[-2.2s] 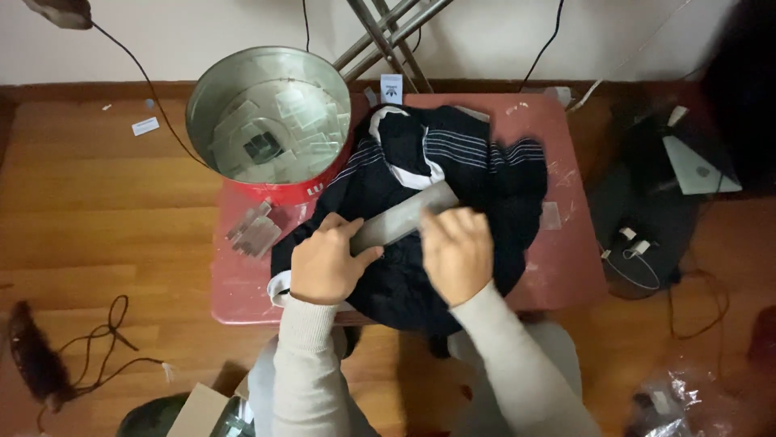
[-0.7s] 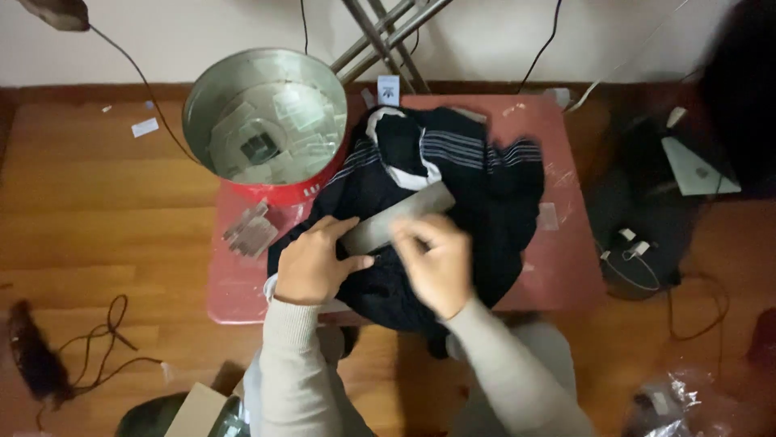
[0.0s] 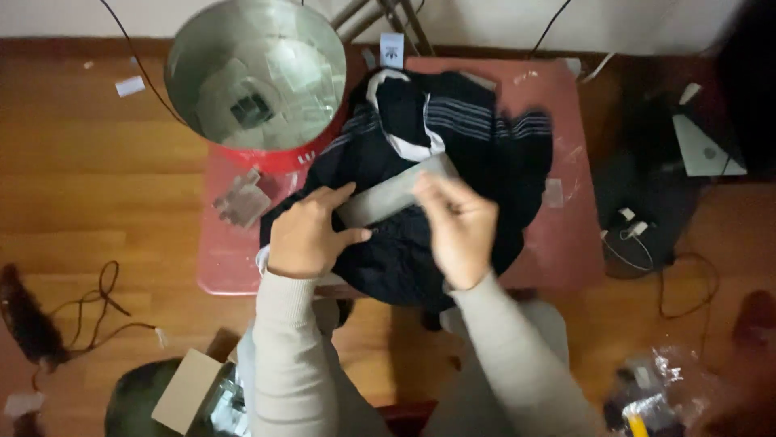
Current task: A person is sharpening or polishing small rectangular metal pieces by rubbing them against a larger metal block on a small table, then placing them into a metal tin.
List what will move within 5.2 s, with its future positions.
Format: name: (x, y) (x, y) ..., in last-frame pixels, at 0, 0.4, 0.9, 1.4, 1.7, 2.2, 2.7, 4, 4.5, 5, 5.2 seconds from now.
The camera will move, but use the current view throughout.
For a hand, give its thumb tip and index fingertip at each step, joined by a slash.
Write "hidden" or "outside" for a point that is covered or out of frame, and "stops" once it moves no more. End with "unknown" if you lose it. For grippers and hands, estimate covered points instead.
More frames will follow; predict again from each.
small clear glass square: (429, 182) (463, 171) (444, 172) (460, 162) (470, 155) (407, 185) (406, 192) (405, 193) (400, 197) (401, 197) (410, 191)
left hand: (362, 237)/(351, 193) (365, 237)/(353, 193) (368, 236)/(357, 191) (366, 238)/(350, 176) (364, 237)/(348, 182) (413, 217)/(398, 180) (371, 182)/(376, 181) (384, 200)/(385, 198) (375, 194)/(381, 195) (380, 194)/(382, 194) (387, 200)/(389, 197)
right hand: (416, 186)/(415, 181) (469, 168)/(456, 160) (443, 176)/(444, 164) (381, 212)/(377, 208) (475, 160)/(472, 144) (410, 188)/(405, 173) (409, 194)/(403, 181) (406, 195)/(404, 183) (393, 201)/(393, 187) (387, 214)/(401, 175) (393, 208)/(413, 170)

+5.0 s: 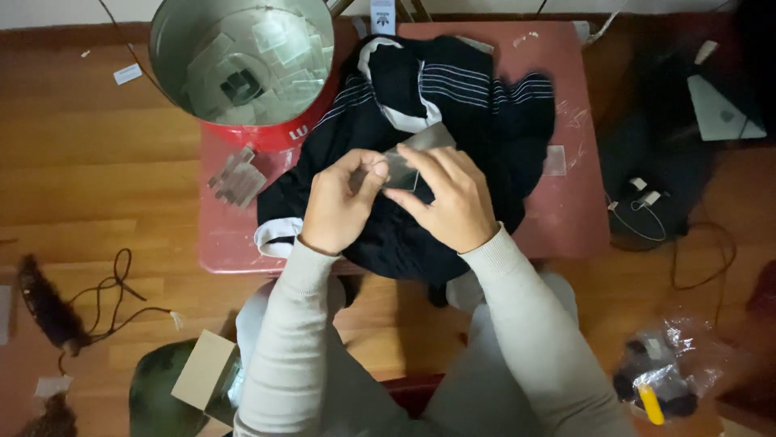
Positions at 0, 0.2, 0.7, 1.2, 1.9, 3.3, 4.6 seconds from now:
small clear glass square: (401, 170) (410, 164) (404, 180) (418, 174) (401, 177) (390, 165) (406, 179)
left hand: (381, 169)/(384, 169) (388, 175)/(391, 172) (391, 175)/(390, 172) (402, 178)/(403, 174) (389, 174)/(391, 168) (380, 167)/(376, 156) (426, 196)/(423, 190)
right hand: (388, 188)/(399, 147) (394, 182)/(411, 141) (389, 198)/(403, 158) (397, 189)/(420, 151) (426, 174)/(394, 176) (406, 167)/(404, 160) (414, 166)/(417, 167)

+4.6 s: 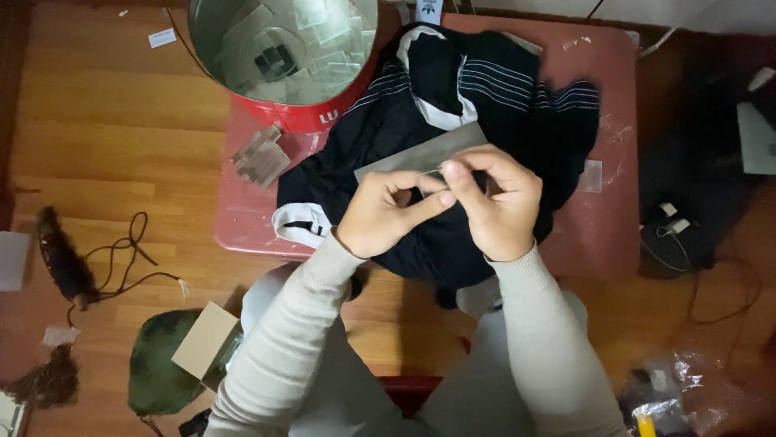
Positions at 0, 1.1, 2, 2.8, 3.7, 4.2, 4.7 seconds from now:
small clear glass square: (434, 178) (435, 169) (427, 171) (431, 169) (396, 141) (428, 177) (419, 177)
left hand: (453, 198)/(450, 191) (439, 172)/(444, 182) (428, 174)/(430, 170) (421, 172)/(425, 169) (393, 148)/(398, 168) (432, 178)/(438, 195) (413, 168)/(429, 187)
right hand: (446, 165)/(448, 167) (444, 161)/(443, 160) (439, 161)/(462, 123) (418, 174)/(436, 125) (438, 157)/(446, 129) (457, 170)/(406, 145) (407, 205)/(414, 136)

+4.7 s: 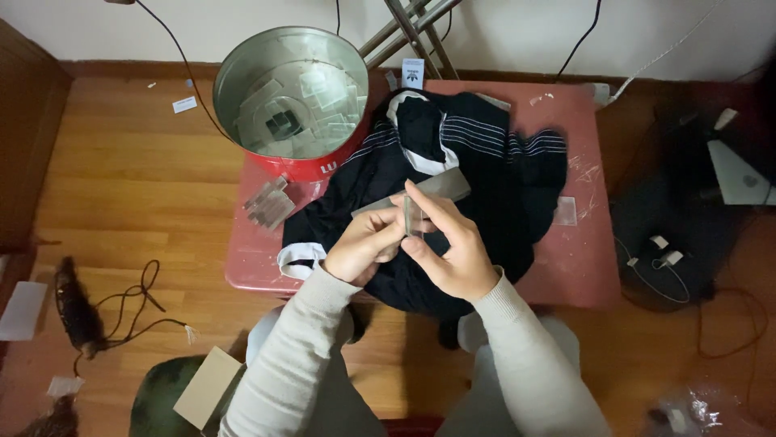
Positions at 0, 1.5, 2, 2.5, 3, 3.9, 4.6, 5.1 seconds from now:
small clear glass square: (412, 217) (492, 174) (460, 198) (456, 196) (452, 192) (455, 198) (455, 185) (455, 187)
left hand: (407, 210)/(423, 226) (387, 205)/(390, 191) (409, 227)/(392, 199) stops
right hand: (401, 240)/(406, 183) (473, 181)/(502, 151) (441, 202)/(468, 184) (440, 204)/(469, 191) (436, 197)/(466, 185) (438, 199)/(468, 191) (442, 191)/(473, 184) (442, 188)/(473, 182)

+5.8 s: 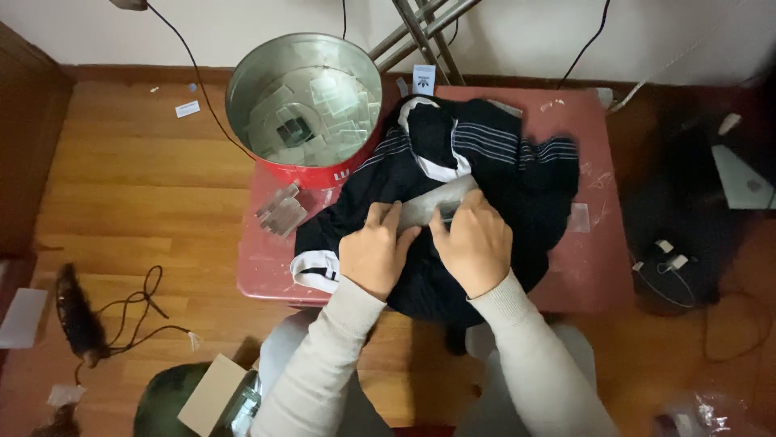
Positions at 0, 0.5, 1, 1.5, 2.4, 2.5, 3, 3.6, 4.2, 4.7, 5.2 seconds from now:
small clear glass square: (449, 210) (458, 196) (460, 190) (459, 192) (460, 192) (451, 208) (449, 209) (456, 201) (463, 192) (474, 192) (433, 206)
left hand: (416, 231)/(397, 204) (417, 230)/(397, 202) (415, 230)/(397, 203) (415, 232)/(395, 202) (416, 232)/(396, 204) (416, 232)/(396, 204) (418, 231)/(397, 203) (417, 232)/(397, 204) (416, 233)/(395, 204) (416, 233)/(396, 205) (418, 220)/(414, 209)
right hand: (437, 212)/(468, 208) (443, 203)/(476, 195) (448, 194)/(479, 189) (445, 197)/(476, 193) (446, 198)/(479, 193) (440, 209)/(470, 207) (435, 211)/(470, 201) (440, 204)/(477, 197) (447, 197)/(486, 190) (455, 183)/(481, 182) (439, 205)/(428, 218)

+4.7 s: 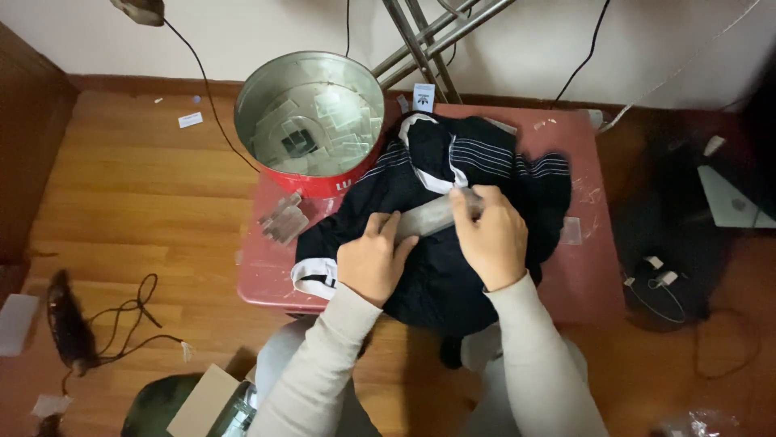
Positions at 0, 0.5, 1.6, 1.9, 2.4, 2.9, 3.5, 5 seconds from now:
small clear glass square: (469, 203) (431, 215) (447, 216) (441, 219) (431, 230) (432, 228) (428, 227) (412, 200)
left hand: (414, 241)/(396, 215) (417, 227)/(413, 217) (401, 216)/(397, 206) (424, 235)/(418, 222) (417, 226)/(412, 216) (424, 231)/(417, 219) (421, 226)/(417, 218) (401, 213)/(406, 217)
right hand: (451, 194)/(476, 194) (437, 214)/(426, 227) (453, 200)/(444, 230) (447, 202)/(440, 231) (435, 213)/(433, 240) (436, 210)/(432, 241) (430, 217)/(424, 239) (435, 214)/(431, 187)

